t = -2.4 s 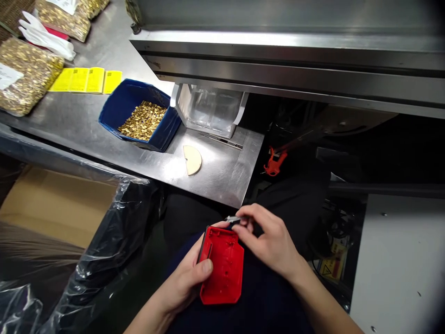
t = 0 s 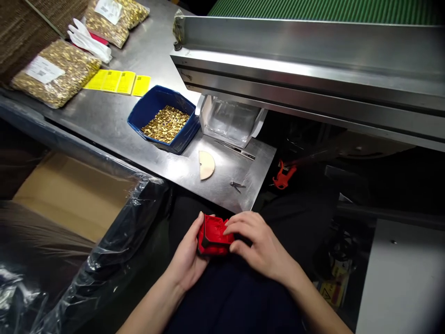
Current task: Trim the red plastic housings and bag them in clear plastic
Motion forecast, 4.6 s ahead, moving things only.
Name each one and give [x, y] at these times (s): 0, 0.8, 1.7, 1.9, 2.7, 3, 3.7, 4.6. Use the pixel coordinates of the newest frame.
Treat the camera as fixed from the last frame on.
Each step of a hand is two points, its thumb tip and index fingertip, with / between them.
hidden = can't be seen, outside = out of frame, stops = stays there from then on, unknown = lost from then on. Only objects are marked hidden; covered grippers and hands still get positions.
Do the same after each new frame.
red and black plastic housing: [215, 236] [221, 222] [222, 237] [223, 234] [233, 236] [233, 235] [237, 236] [231, 245]
left hand: [207, 215]/[218, 218] [195, 219]/[207, 210] [218, 262]/[193, 202] [221, 261]/[199, 200] [219, 254]/[225, 229] [220, 253]/[215, 214] [231, 247]/[213, 201] [221, 210]/[237, 220]
right hand: [229, 239]/[225, 232] [234, 216]/[224, 225] [238, 250]/[224, 261] [239, 250]/[225, 258] [252, 247]/[237, 242] [253, 246]/[238, 243] [250, 262]/[239, 262] [240, 248]/[235, 256]

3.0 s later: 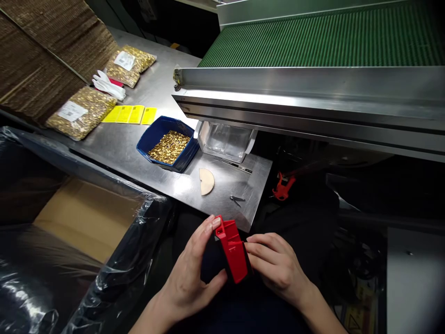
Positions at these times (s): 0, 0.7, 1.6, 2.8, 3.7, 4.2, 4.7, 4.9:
red and black plastic housing: [232, 250] [236, 250] [232, 260] [236, 242] [237, 257] [234, 263] [232, 268] [232, 269]
left hand: [221, 269]/[212, 230] [231, 262]/[214, 216] [221, 225]/[238, 235] [233, 248]/[227, 216] [228, 242]/[237, 239] [242, 286]/[228, 232] [243, 285]/[222, 231] [244, 287]/[220, 230]
right hand: [252, 260]/[238, 258] [248, 276]/[239, 277] [241, 263]/[237, 272] [241, 244]/[226, 246] [232, 268]/[228, 275] [246, 260]/[246, 250] [239, 261]/[232, 256] [240, 255]/[235, 257]

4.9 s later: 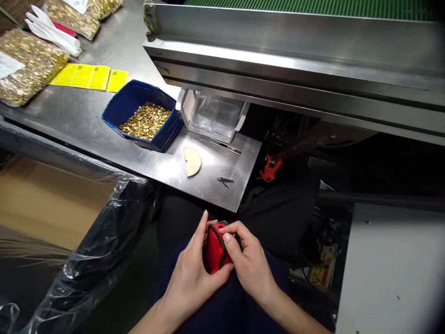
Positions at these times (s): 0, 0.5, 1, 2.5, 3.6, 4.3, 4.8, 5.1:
red and black plastic housing: [217, 247] [217, 242] [211, 232] [188, 246] [214, 261] [211, 265] stops
half-round wooden piece: [193, 161] [193, 161] [193, 161] [221, 198] [222, 267] [230, 262] [228, 259] [232, 257]
left hand: [229, 262]/[205, 211] [223, 245]/[212, 215] [210, 219]/[214, 219] [172, 221]/[194, 217] [212, 227]/[229, 240] [209, 228]/[225, 237] stops
right hand: [225, 233]/[220, 236] [228, 235]/[224, 234] [215, 226]/[214, 236] [208, 197]/[209, 194] [231, 276]/[237, 274] [229, 274]/[235, 273] [228, 274]/[231, 272] [231, 270]/[233, 270]

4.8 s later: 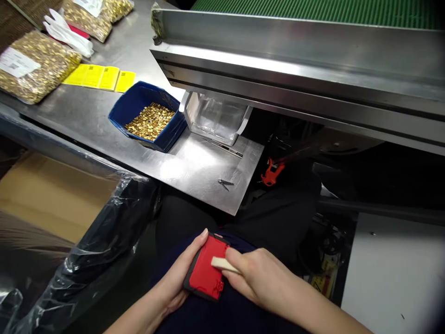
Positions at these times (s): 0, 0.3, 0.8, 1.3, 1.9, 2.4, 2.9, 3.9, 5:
red and black plastic housing: [208, 266] [208, 269] [209, 264] [209, 265] [209, 265] [207, 271] [206, 271] [167, 246] [167, 247]
half-round wooden piece: [225, 264] [229, 262] [223, 264] [220, 269] [218, 263] [219, 283] [227, 263] [190, 149] [190, 149]
left hand: [208, 232]/[224, 242] [207, 233]/[222, 242] [209, 233]/[223, 244] [208, 231]/[224, 246] [209, 231]/[224, 247] [208, 232]/[222, 252] [209, 231]/[221, 255] [160, 226]/[177, 217] [166, 230]/[171, 219]
right hand: [224, 280]/[227, 278] [226, 276]/[229, 276] [227, 279]/[228, 278] [224, 279]/[223, 276] [223, 278]/[223, 276] [223, 283]/[228, 285] [223, 273]/[223, 275] [257, 171]/[255, 170] unknown

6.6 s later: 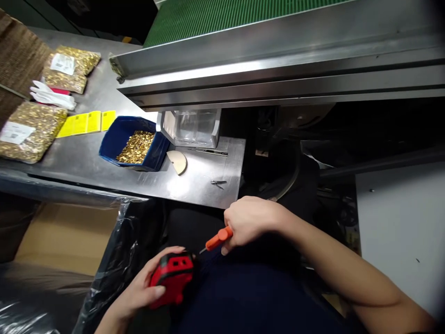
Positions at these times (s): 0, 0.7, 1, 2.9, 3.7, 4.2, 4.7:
red and black plastic housing: [172, 277] [172, 261] hidden [197, 190] [195, 185] stops
orange air blow gun: [220, 238] [217, 252] [250, 206] hidden [260, 161] stops
small clear plastic bag: hidden hidden hidden [183, 138] [249, 193] [262, 206] [282, 185]
left hand: [166, 281]/[181, 248] [173, 248]/[175, 228] unknown
right hand: [223, 259]/[240, 237] [221, 262]/[239, 253] [252, 201]/[245, 194] [190, 143]/[194, 142] [259, 192]/[254, 183] [272, 196]/[267, 202] [265, 195]/[267, 210]

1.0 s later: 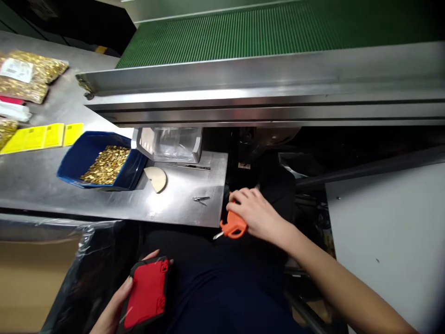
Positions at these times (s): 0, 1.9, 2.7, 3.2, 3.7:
orange air blow gun: [234, 225] hidden [244, 175] stops
small clear plastic bag: hidden [164, 156] [231, 214] [245, 226] [263, 203]
right hand: [236, 219]/[229, 212] [171, 161]/[176, 160] [241, 213]/[237, 202] [254, 214]/[250, 220] [247, 215]/[250, 229]

